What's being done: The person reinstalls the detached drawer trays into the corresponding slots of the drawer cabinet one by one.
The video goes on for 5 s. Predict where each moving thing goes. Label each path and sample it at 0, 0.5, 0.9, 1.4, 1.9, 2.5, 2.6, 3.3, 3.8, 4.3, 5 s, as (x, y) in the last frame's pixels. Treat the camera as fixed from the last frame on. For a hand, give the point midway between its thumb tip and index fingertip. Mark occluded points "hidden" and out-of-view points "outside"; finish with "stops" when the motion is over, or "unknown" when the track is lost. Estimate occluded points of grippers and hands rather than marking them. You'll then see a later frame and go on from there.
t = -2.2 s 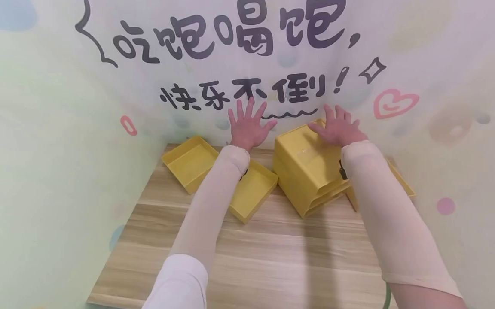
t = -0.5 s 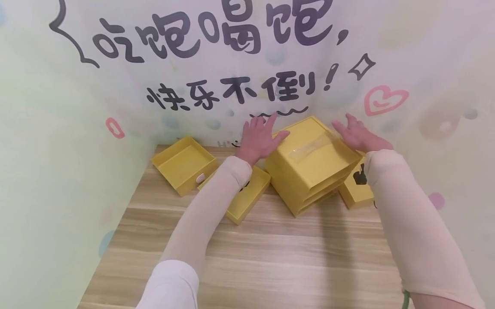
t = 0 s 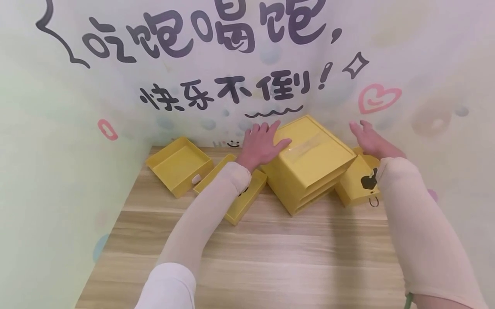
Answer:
yellow drawer cabinet: (306, 163) (306, 163) (306, 161) (307, 161) (308, 161) (308, 160) (308, 160) (306, 157) (303, 154) stops
yellow drawer tray with black loop handle: (359, 180) (359, 180) (359, 180) (359, 180) (359, 180) (362, 163) (361, 162) (359, 162) (357, 165) (360, 167) (359, 172)
left hand: (284, 130) (283, 134) (279, 136) (278, 136) (278, 136) (278, 136) (277, 136) (275, 132) (272, 130) stops
right hand: (356, 120) (366, 133) (371, 148) (384, 169) (391, 186) (375, 195) (372, 196) (367, 204) (377, 212) (381, 214) (387, 218)

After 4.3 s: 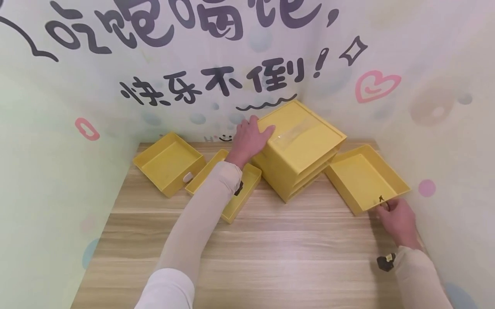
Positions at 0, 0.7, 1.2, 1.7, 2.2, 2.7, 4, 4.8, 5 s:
yellow drawer tray with black loop handle: (366, 179) (367, 185) (368, 185) (367, 185) (367, 184) (365, 187) (350, 193) (341, 196) (341, 197)
right hand: (378, 209) (385, 212) (383, 211) (383, 210) (384, 209) (383, 212) (373, 215) (366, 216) (365, 217)

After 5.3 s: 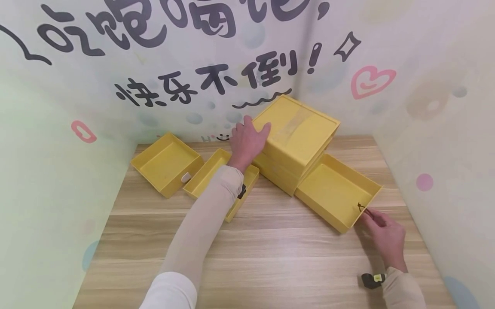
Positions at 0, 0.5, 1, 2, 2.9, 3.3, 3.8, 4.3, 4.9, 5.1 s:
yellow drawer tray with black loop handle: (336, 193) (334, 191) (331, 190) (323, 186) (320, 184) (318, 183) (316, 182) (315, 180) stops
right hand: (362, 212) (360, 210) (356, 206) (342, 200) (335, 193) (331, 189) (329, 186) (325, 185) (319, 183) (318, 182)

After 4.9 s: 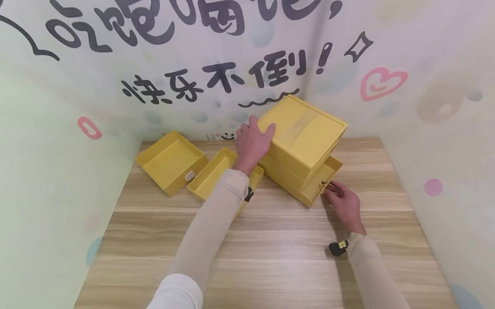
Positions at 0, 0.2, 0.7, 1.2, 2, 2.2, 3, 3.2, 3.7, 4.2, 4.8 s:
yellow drawer tray with black loop handle: (319, 181) (317, 181) (316, 180) (315, 178) (313, 178) (312, 178) (311, 177) (310, 178) (309, 179) (309, 178) (312, 176)
right hand: (325, 185) (323, 184) (322, 182) (320, 181) (317, 178) (316, 178) (314, 177) (314, 177) (313, 176) (313, 176) (319, 178)

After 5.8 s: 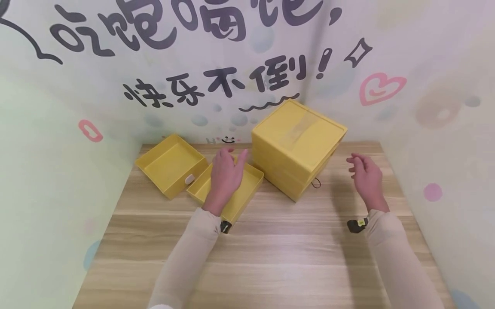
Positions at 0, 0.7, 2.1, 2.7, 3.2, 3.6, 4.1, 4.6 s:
left hand: (238, 150) (216, 179) (207, 207) stops
right hand: (352, 155) (351, 127) (341, 125) (347, 129) (352, 134) (353, 133) (340, 122) (343, 125)

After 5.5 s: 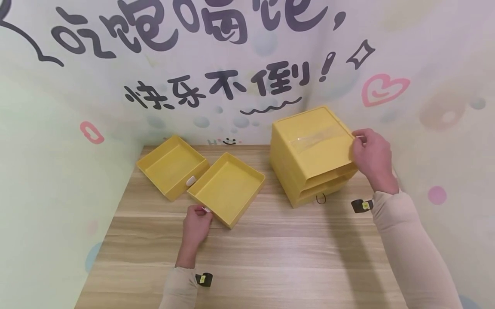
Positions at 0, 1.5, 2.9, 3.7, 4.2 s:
yellow drawer cabinet: (312, 155) (321, 154) stops
yellow drawer tray with black loop handle: (319, 194) (314, 193) (307, 189) stops
yellow drawer tray with white tab: (227, 190) (229, 190) (235, 191) (236, 192) (239, 192)
right hand: (356, 135) (361, 145) (360, 149) (362, 123) (365, 116)

